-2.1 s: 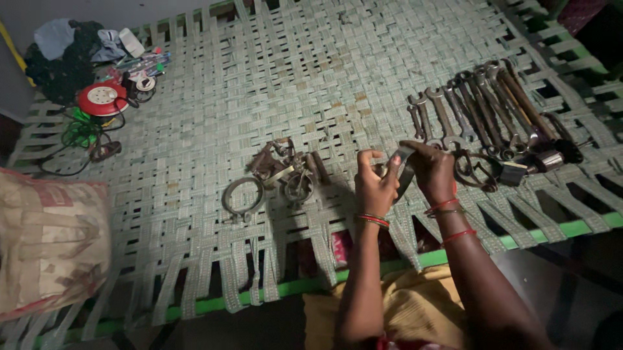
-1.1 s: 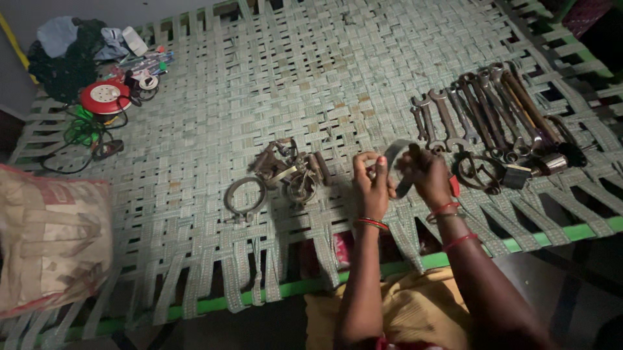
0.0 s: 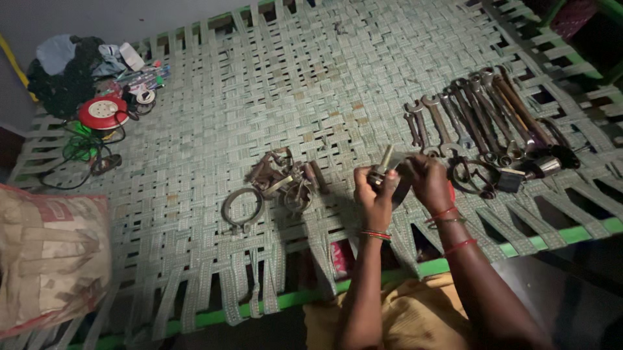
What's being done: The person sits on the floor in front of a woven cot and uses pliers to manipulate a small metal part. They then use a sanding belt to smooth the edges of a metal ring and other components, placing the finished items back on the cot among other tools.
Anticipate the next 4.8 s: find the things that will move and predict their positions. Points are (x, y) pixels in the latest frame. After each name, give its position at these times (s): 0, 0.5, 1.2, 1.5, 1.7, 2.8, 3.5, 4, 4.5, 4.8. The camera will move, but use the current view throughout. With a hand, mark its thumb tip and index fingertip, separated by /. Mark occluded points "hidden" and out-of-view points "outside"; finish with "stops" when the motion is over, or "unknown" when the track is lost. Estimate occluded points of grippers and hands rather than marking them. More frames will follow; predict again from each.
wide steel band clamp: (394, 181) (384, 179) (391, 184) (399, 180) (399, 182) (400, 181) (402, 177) (407, 176) (395, 176) (388, 172)
small dark piece of sanding belt: (406, 168) (401, 165) (403, 171) (409, 152) (400, 152) (407, 153) (412, 152) (418, 149) (406, 153) (402, 158)
left hand: (391, 173)/(379, 172) (369, 170)/(362, 173) (388, 175)/(378, 171) (370, 180)/(408, 184) (376, 173)/(401, 193) (384, 175)/(395, 188) (387, 180)/(397, 191) (397, 182)/(406, 194) (377, 174)/(390, 185) (364, 173)/(375, 182)
right hand: (406, 162)/(403, 158) (399, 171)/(395, 164) (403, 165)/(401, 165) (416, 165)/(408, 147) (411, 165)/(397, 152) (413, 164)/(408, 152) (416, 163)/(410, 148) (423, 157)/(415, 144) (411, 158)/(401, 144) (402, 164)/(397, 166)

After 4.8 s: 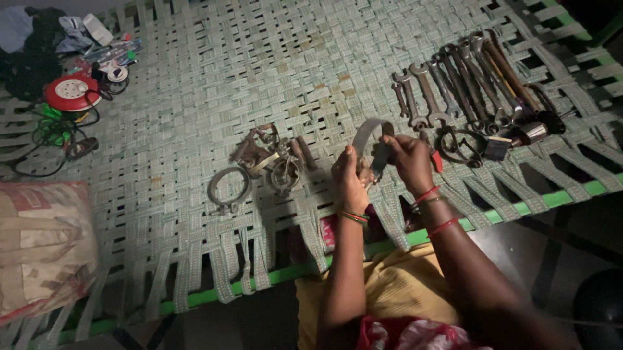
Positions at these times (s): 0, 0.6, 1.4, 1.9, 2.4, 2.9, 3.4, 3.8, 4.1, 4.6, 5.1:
wide steel band clamp: (373, 148) (377, 161) (387, 157) (376, 165) (384, 163) (388, 158) (397, 166) (398, 166) (397, 171) (392, 169) (388, 167)
small dark piece of sanding belt: (386, 132) (370, 132) (406, 136) (373, 126) (404, 126) (407, 149) (411, 140) (402, 140) (401, 145) (400, 150) (397, 150)
left hand: (348, 150)/(360, 158) (362, 150)/(373, 165) (360, 146)/(366, 160) (361, 149)/(370, 158) (366, 148)/(370, 159) (360, 145)/(365, 158) (378, 148)/(376, 147) (390, 152)/(387, 149) (396, 159)/(393, 148) (391, 161)/(386, 151) (388, 159)/(381, 151)
right hand: (387, 139)/(382, 141) (377, 146)/(366, 133) (397, 142)/(391, 129) (383, 145)/(367, 127) (395, 141)/(407, 114) (402, 156)/(399, 151) (405, 145)/(404, 135) (401, 153)/(396, 137) (401, 149)/(399, 142) (401, 161)/(392, 149) (396, 159)/(392, 148)

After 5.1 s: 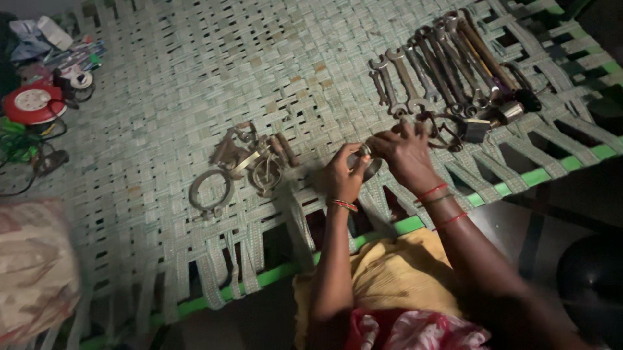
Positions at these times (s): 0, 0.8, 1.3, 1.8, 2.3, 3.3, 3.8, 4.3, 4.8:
wide steel band clamp: (368, 163) (353, 163) (352, 162) (371, 164) (392, 153) (395, 146) (398, 145) (398, 147) (393, 150)
red-handled pliers: hidden (403, 127) (390, 125) (444, 111) (458, 115) (407, 132) (404, 139) (414, 129) (386, 107)
left hand: (367, 155)/(360, 148) (332, 145)/(331, 147) (330, 144)/(330, 147) (346, 146)/(344, 148) (363, 140)/(372, 153) (380, 152)/(374, 143) (382, 153)/(374, 143) (380, 155)/(375, 147) (383, 158)/(371, 150)
right hand: (375, 154)/(370, 143) (401, 148)/(408, 144) (383, 139)/(393, 145) (431, 124)/(442, 128) (444, 129)/(454, 134) (403, 147)/(410, 147) (400, 152)/(410, 153) (411, 142)/(420, 138) (382, 122)/(388, 119)

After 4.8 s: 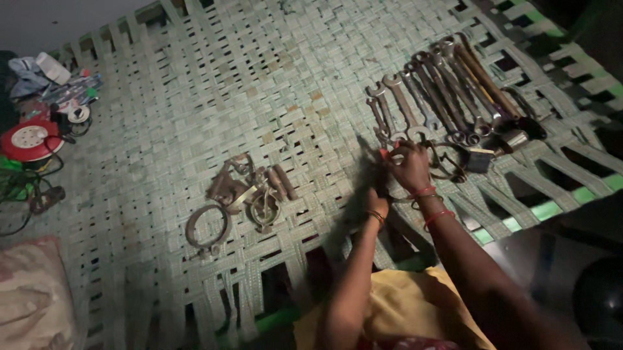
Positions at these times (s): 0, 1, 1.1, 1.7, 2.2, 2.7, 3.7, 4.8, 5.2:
wide steel band clamp: (396, 182) (401, 176) (401, 176) (395, 177) (407, 174) (410, 171) (408, 181) (401, 197) (397, 229)
red-handled pliers: (387, 148) (368, 142) (369, 142) (417, 128) (511, 110) (534, 98) (519, 114) stops
left hand: (386, 191)/(374, 182) (380, 192)/(373, 181) (379, 193)/(373, 180) (376, 191)/(370, 179) (447, 189)/(442, 168) (443, 188)/(439, 167) (428, 193)/(427, 172) (374, 188)/(367, 172) (299, 206)/(286, 197)
right hand: (384, 160)/(390, 156) (376, 151)/(376, 148) (377, 152)/(379, 149) (421, 140)/(423, 139) (523, 121)/(522, 117) (548, 107)/(548, 105) (419, 173)/(418, 167) (392, 206)/(391, 201) (367, 209)/(363, 202)

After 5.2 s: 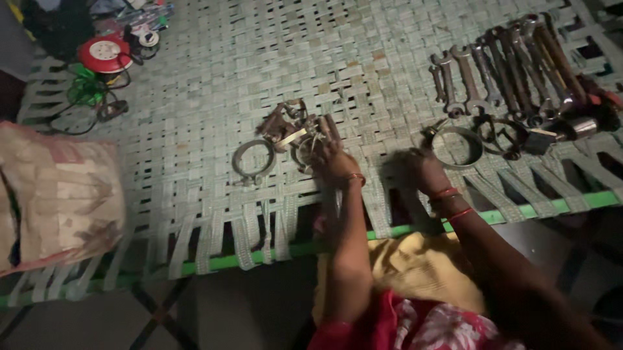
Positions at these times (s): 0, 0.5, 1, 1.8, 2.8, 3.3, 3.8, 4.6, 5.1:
narrow ring clamp with bolt: (308, 153) (319, 133) (411, 101) (439, 116) (443, 124) (441, 126) (439, 117) (425, 109) (438, 125)
small dark piece of sanding belt: hidden hidden (420, 121) (441, 126) (453, 120) (452, 123) (454, 110) (440, 121) (449, 118)
left hand: (341, 151)/(331, 140) (326, 144)/(325, 139) (383, 95)/(391, 109) (420, 111)/(420, 117) (439, 114)/(433, 110) (435, 115)/(432, 119) (434, 112)/(426, 115) (427, 111)/(421, 107) (428, 116)/(430, 113)
right hand: (408, 166)/(406, 157) (396, 157)/(395, 153) (411, 112)/(410, 98) (421, 129)/(434, 118) (450, 120)/(441, 126) (448, 125)/(443, 124) (443, 121)/(442, 112) (432, 129)/(432, 124) (447, 126)/(447, 113)

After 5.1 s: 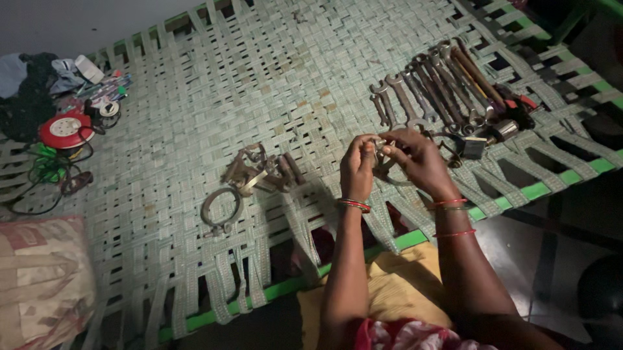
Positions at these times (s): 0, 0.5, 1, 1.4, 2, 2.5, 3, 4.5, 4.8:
narrow ring clamp with bolt: (380, 151) (380, 160) (382, 165) stops
small dark piece of sanding belt: (388, 143) (389, 149) (389, 152) (386, 151) (391, 148) (383, 156) (383, 153) (382, 160) (387, 165)
left hand: (370, 144)/(373, 141) (373, 145)/(372, 148) (379, 146)/(374, 149) (372, 145)/(368, 149) (372, 144)/(371, 148) (361, 142)/(361, 146) (362, 144)/(363, 147) (361, 142)/(363, 133) (364, 140)/(367, 137)
right hand: (387, 150)/(386, 139) (383, 159)/(388, 152) (392, 161)/(385, 153) (387, 162)/(381, 154) (382, 156)/(380, 151) (377, 167)/(376, 149) (378, 159)/(380, 156) (379, 175)/(380, 141) (373, 192)/(377, 136)

